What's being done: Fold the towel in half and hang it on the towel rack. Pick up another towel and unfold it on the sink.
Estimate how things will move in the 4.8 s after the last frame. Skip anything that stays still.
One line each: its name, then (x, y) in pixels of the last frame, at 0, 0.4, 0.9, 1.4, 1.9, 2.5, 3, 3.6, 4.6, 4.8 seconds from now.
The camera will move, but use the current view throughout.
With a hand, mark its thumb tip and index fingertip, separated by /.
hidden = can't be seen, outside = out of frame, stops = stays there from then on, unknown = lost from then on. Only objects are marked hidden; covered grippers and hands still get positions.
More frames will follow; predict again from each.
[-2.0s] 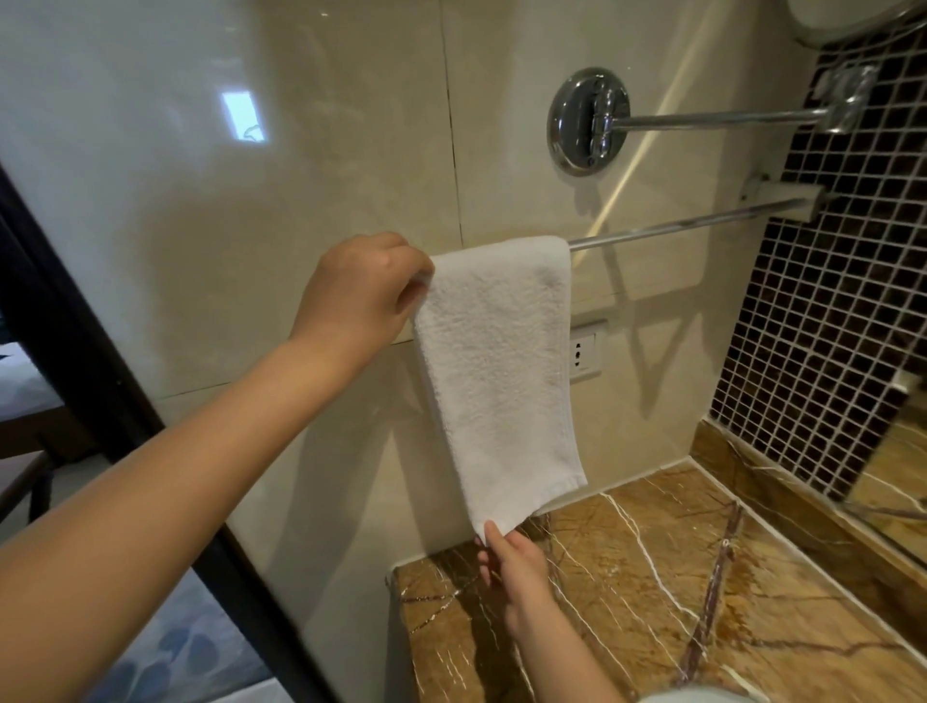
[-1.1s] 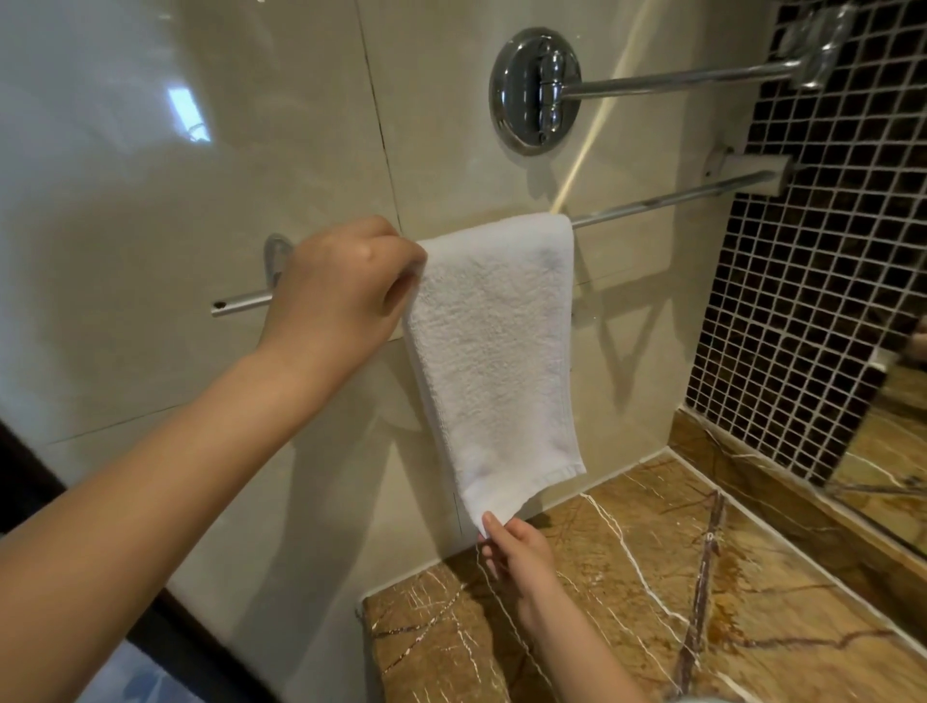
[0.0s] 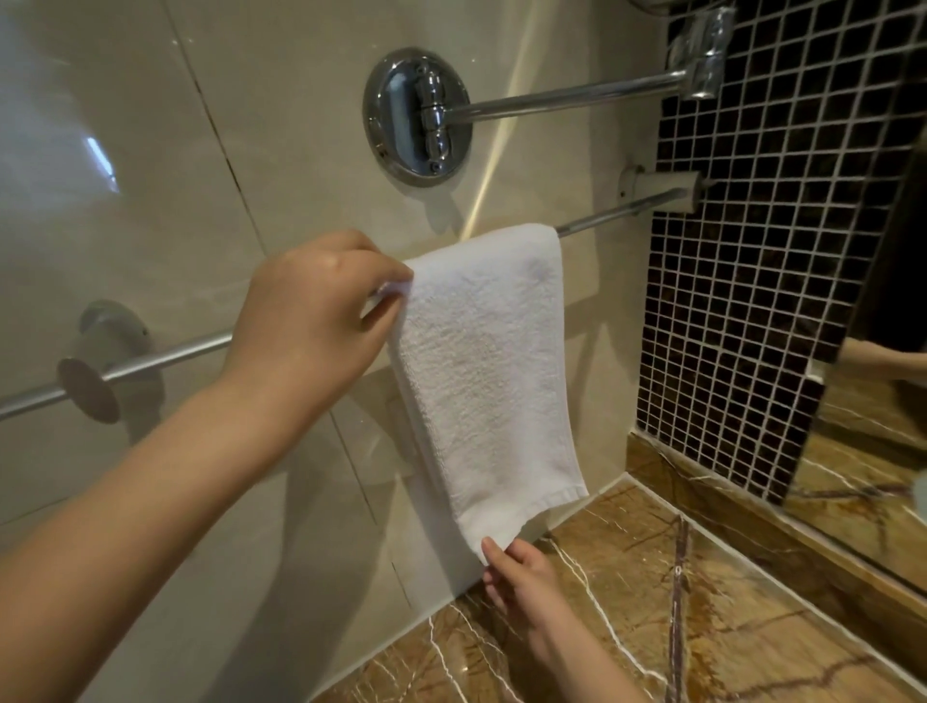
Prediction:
white hand towel: (488, 380) (523, 370) (563, 354) (605, 336) (627, 326) (650, 313) (627, 339) (627, 339) hidden hidden
left hand: (396, 284)/(411, 274) (444, 269)/(459, 259) (496, 250)/(511, 236) (529, 230)/(565, 205) (558, 223)/(590, 204) (562, 234)/(575, 223) (582, 197)/(558, 169) (607, 185)/(578, 139) unknown
right hand: (477, 548)/(477, 559) (510, 531)/(510, 542) (547, 514)/(543, 522) (585, 493)/(583, 500) (607, 480)/(605, 481) (640, 481)/(639, 495) (704, 204)/(767, 174) (769, 163)/(859, 131) unknown

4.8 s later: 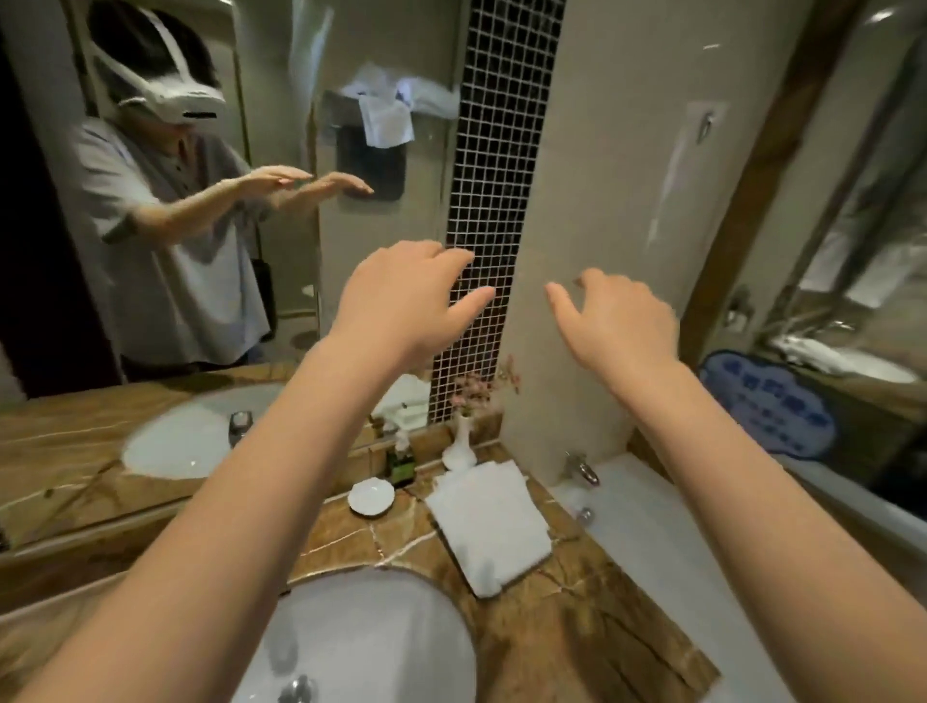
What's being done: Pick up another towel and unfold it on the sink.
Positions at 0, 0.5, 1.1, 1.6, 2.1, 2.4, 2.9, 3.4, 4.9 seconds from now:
white hand towel: (488, 526) (488, 526) (488, 526) (488, 526) (488, 511) (482, 507) (488, 503) (490, 491) outside
left hand: (491, 281)/(469, 246) (559, 335)/(537, 301) (521, 448)/(501, 425) (508, 523)/(489, 508) (497, 570)/(485, 535) (492, 553)/(486, 534) (492, 516)/(466, 482) (480, 503)/(467, 486) outside
right hand: (550, 277)/(581, 277) (610, 337)/(636, 345) (548, 449)/(567, 452) (515, 523)/(518, 509) (517, 560)/(496, 511) (506, 552)/(482, 520) (501, 488)/(483, 474) (500, 460)/(488, 450) (536, 666)/(539, 646)

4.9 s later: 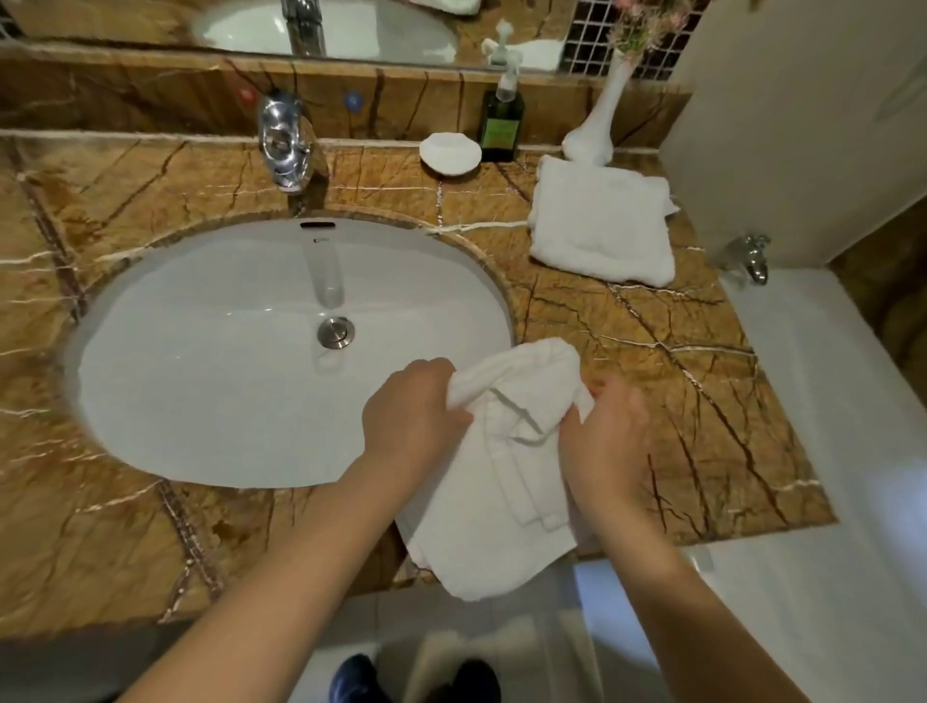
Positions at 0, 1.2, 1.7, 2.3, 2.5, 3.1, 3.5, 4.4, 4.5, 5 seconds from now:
white hand towel: (500, 471) (567, 493) (561, 492) (447, 499) (411, 508) (341, 495) (301, 525) (223, 536) (234, 531) (276, 529)
left hand: (465, 406)/(451, 383) (427, 451)/(428, 445) (407, 470)/(406, 461) (179, 520)/(164, 480) (190, 517)/(164, 510) (4, 549)/outside (163, 568)/(167, 495) (134, 500)/(146, 446) (157, 485)/(163, 433) (189, 496)/(180, 449)
right hand: (578, 395)/(592, 380) (641, 395)/(672, 339) (530, 438)/(520, 386) (529, 455)/(528, 409) (430, 456)/(422, 411) (391, 559)/(320, 498) (350, 580)/(281, 521) (334, 492)/(347, 443) (394, 462)/(408, 413) (436, 472)/(452, 422)

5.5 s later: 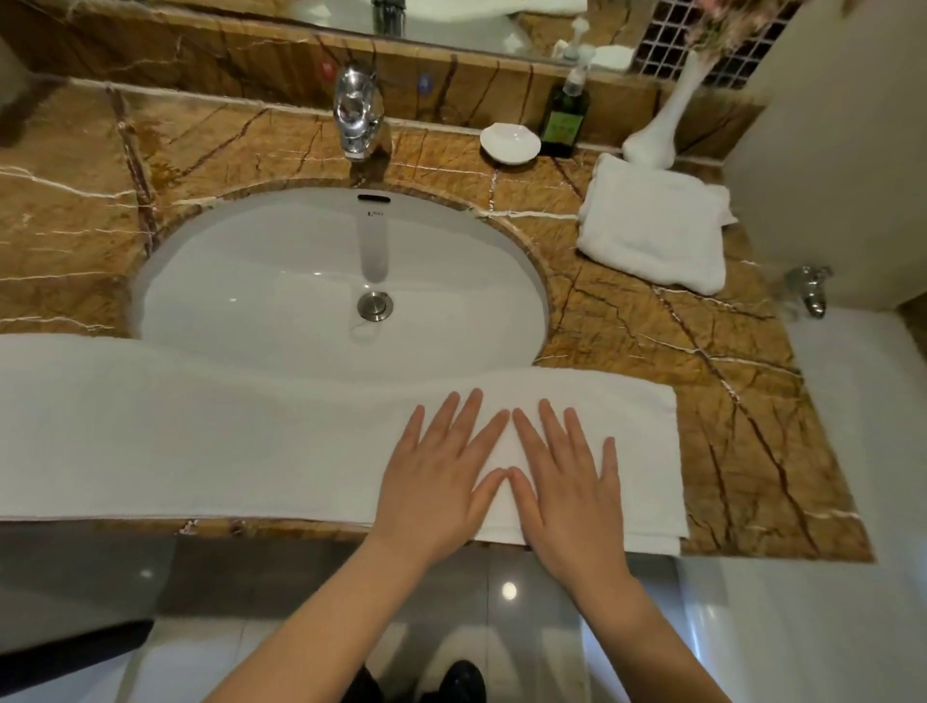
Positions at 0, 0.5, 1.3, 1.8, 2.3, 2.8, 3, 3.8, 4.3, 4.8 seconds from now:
white hand towel: (304, 449) (335, 444) (368, 444) (370, 443) (365, 449) (363, 445) (365, 445) (343, 446) (344, 445) (325, 449)
left hand: (496, 467)/(492, 417) (555, 510)/(557, 458) (547, 481)/(543, 468) (524, 493)/(521, 483) (513, 508)/(519, 497) (507, 514)/(505, 494) (493, 505)/(485, 485) (439, 502)/(436, 500) (374, 505)/(373, 489) (330, 516)/(329, 507)
right hand: (517, 464)/(520, 415) (593, 512)/(592, 484) (639, 484)/(627, 477) (645, 484)/(637, 481) (652, 499)/(649, 492) (635, 511)/(636, 497) (545, 513)/(541, 498) (545, 510)/(540, 498) (443, 502)/(445, 496) (420, 517)/(420, 508)

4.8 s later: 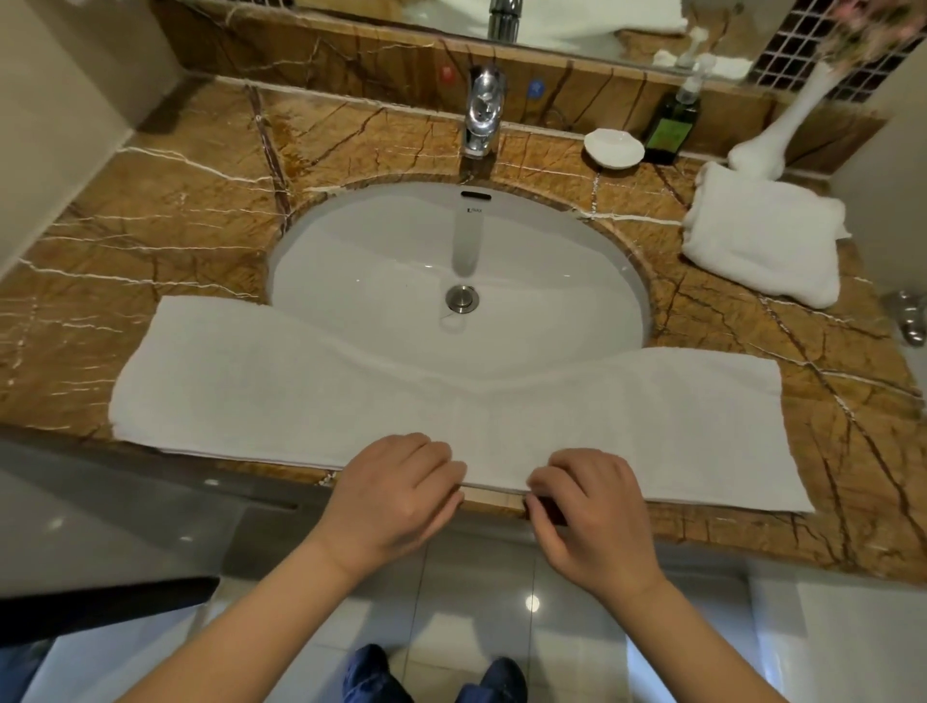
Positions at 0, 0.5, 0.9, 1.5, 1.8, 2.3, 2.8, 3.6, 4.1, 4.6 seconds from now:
white hand towel: (449, 420) (432, 423) (417, 423) (389, 422) (374, 422) (361, 426) (348, 418) (357, 419) (373, 410) (411, 426)
left hand: (454, 482)/(451, 475) (290, 454)/(292, 443) (279, 449)/(282, 450) (144, 444)/(162, 426) (114, 398)/(128, 382) (98, 378)/(106, 342) (74, 403)/(85, 386) (112, 423)/(92, 388) (272, 373)/(291, 342) (341, 409)/(344, 367)
right hand: (536, 493)/(536, 485) (352, 454)/(365, 453) (361, 469)/(359, 464) (272, 456)/(262, 444) (244, 441)/(254, 438) (159, 438)/(161, 418) (117, 429)/(123, 427) (236, 442)/(232, 431) (324, 379)/(335, 346) (387, 410)/(420, 376)

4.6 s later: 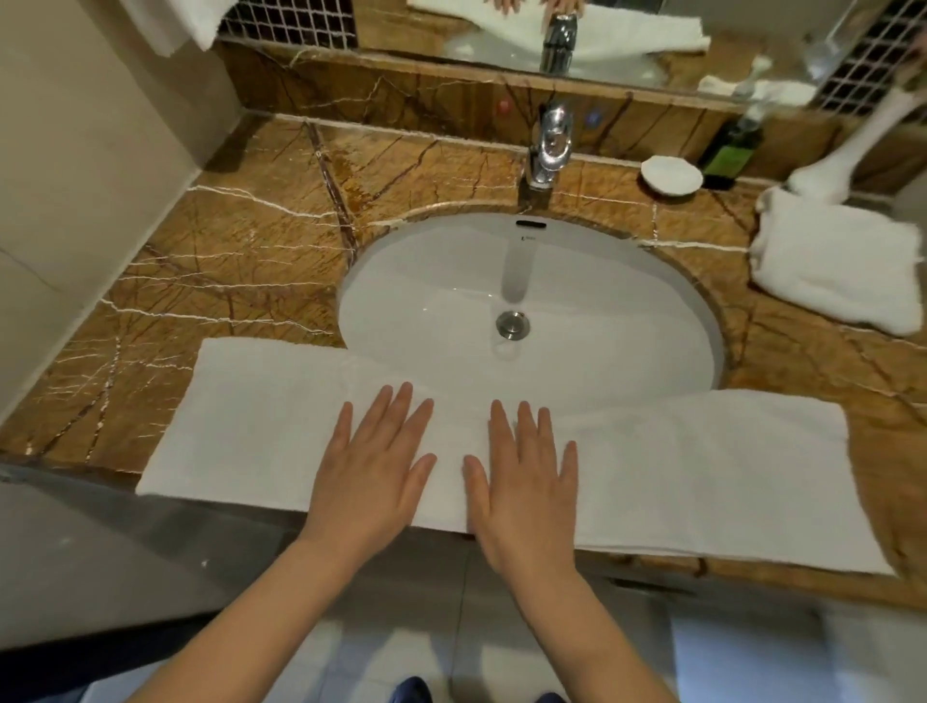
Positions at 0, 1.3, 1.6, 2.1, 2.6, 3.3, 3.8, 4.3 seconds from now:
white hand towel: (500, 467) (508, 468) (491, 466) (479, 462) (459, 471) (473, 463) (506, 445) (637, 424)
left hand: (429, 450)/(423, 405) (567, 423)/(569, 411) (543, 432)/(549, 421) (505, 416)/(551, 402) (483, 411)/(477, 392) (490, 399)/(492, 403) (575, 354)/(569, 361) (775, 239)/(762, 252)
right hand: (476, 451)/(500, 413) (631, 559)/(652, 619) (547, 482)/(535, 538) (518, 494)/(510, 533) (501, 511)/(504, 530) (494, 508)/(508, 511) (618, 459)/(635, 472) outside

